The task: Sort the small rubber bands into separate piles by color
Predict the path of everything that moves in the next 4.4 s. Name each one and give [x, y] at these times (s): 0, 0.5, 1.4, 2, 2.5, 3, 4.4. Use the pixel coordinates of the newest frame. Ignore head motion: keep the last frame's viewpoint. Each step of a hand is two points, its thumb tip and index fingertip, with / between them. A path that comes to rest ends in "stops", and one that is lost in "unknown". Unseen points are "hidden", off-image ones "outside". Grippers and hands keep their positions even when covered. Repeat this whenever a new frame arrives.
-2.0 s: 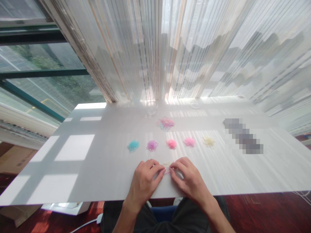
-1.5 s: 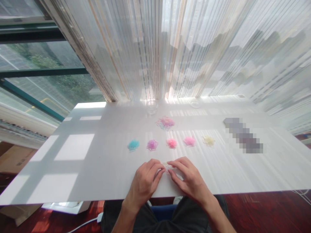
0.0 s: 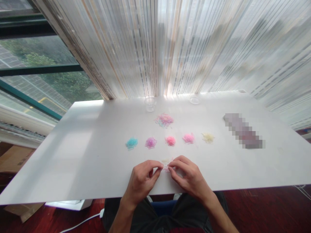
pink rubber band: [167, 167] [167, 167] [193, 145] [193, 139] [192, 138] hidden hidden
right hand: [171, 167]/[168, 169] [171, 167]/[168, 169] [195, 147]/[193, 148] [196, 139]/[194, 141] [199, 140]/[197, 141] [178, 169]/[173, 168] [171, 170]/[168, 166]

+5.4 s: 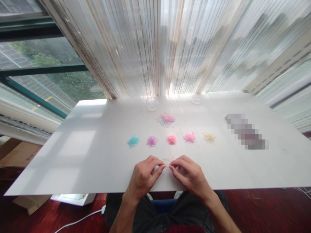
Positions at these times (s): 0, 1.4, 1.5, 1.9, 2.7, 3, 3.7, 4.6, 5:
blue rubber band: [167, 166] [140, 150] [132, 147] [131, 144] [133, 146] [133, 144] hidden hidden hidden
left hand: [163, 166]/[164, 168] [138, 155]/[140, 154] [131, 149]/[132, 149] [128, 146]/[129, 145] [130, 148]/[129, 147] [130, 147]/[129, 146] [138, 153]/[139, 150] [162, 159]/[163, 160] [164, 160]/[166, 161]

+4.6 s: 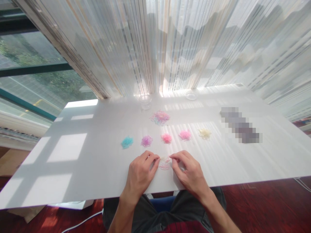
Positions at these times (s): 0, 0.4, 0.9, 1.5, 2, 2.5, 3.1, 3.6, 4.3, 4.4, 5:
left hand: [157, 159]/[159, 160] [159, 160]/[161, 161] [160, 164]/[162, 163] [161, 164]/[162, 162] [160, 164]/[163, 164] [157, 161]/[160, 160] [161, 165]/[164, 162] [162, 166]/[163, 162] [162, 168]/[164, 168] stops
right hand: [175, 160]/[170, 159] [171, 161]/[169, 159] [170, 162]/[167, 162] [171, 162]/[168, 162] [171, 163]/[169, 164] [172, 162]/[171, 164] [169, 164]/[167, 160] [170, 164]/[167, 164] [169, 167]/[166, 166] stops

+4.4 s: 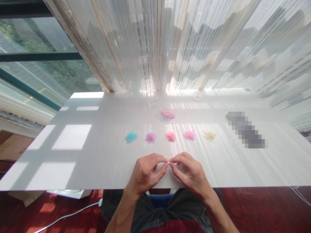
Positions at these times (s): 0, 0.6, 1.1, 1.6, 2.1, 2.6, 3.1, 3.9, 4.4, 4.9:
yellow rubber band: [169, 162] [170, 162] [170, 162] [170, 161] [170, 162] [170, 162] [170, 161] [171, 161] [208, 138] [213, 131]
right hand: [173, 164]/[170, 163] [174, 164]/[171, 163] [174, 164]/[172, 163] [174, 163]/[171, 162] [174, 162]/[170, 161] [174, 162]/[172, 162] [174, 162]/[173, 163] [175, 163]/[173, 164] [210, 141]/[208, 142] [216, 131]/[215, 132]

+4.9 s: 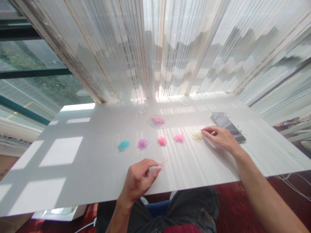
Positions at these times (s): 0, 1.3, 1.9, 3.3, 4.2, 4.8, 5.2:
left hand: [158, 169]/[158, 167] [154, 168]/[157, 164] [155, 162]/[157, 163] [155, 166]/[156, 166] stops
right hand: [202, 132]/[202, 133] [185, 149]/[181, 149] [166, 164]/[164, 166] [162, 167]/[160, 167] [164, 164]/[163, 167] [161, 168]/[159, 159] [163, 165]/[160, 166]

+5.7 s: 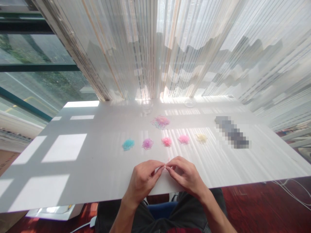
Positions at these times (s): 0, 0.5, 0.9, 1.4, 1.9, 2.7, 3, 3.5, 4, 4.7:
yellow rubber band: [165, 166] [165, 166] [166, 165] [165, 165] [166, 165] [202, 131] [199, 131] [202, 136] hidden hidden
left hand: [162, 168]/[165, 165] [161, 168]/[164, 168] [161, 168]/[163, 167] [161, 168]/[164, 167] [162, 168]/[163, 167] [161, 167]/[163, 164] [159, 165]/[163, 163] [159, 162]/[162, 160] [159, 172]/[165, 165] [162, 165]/[164, 166]

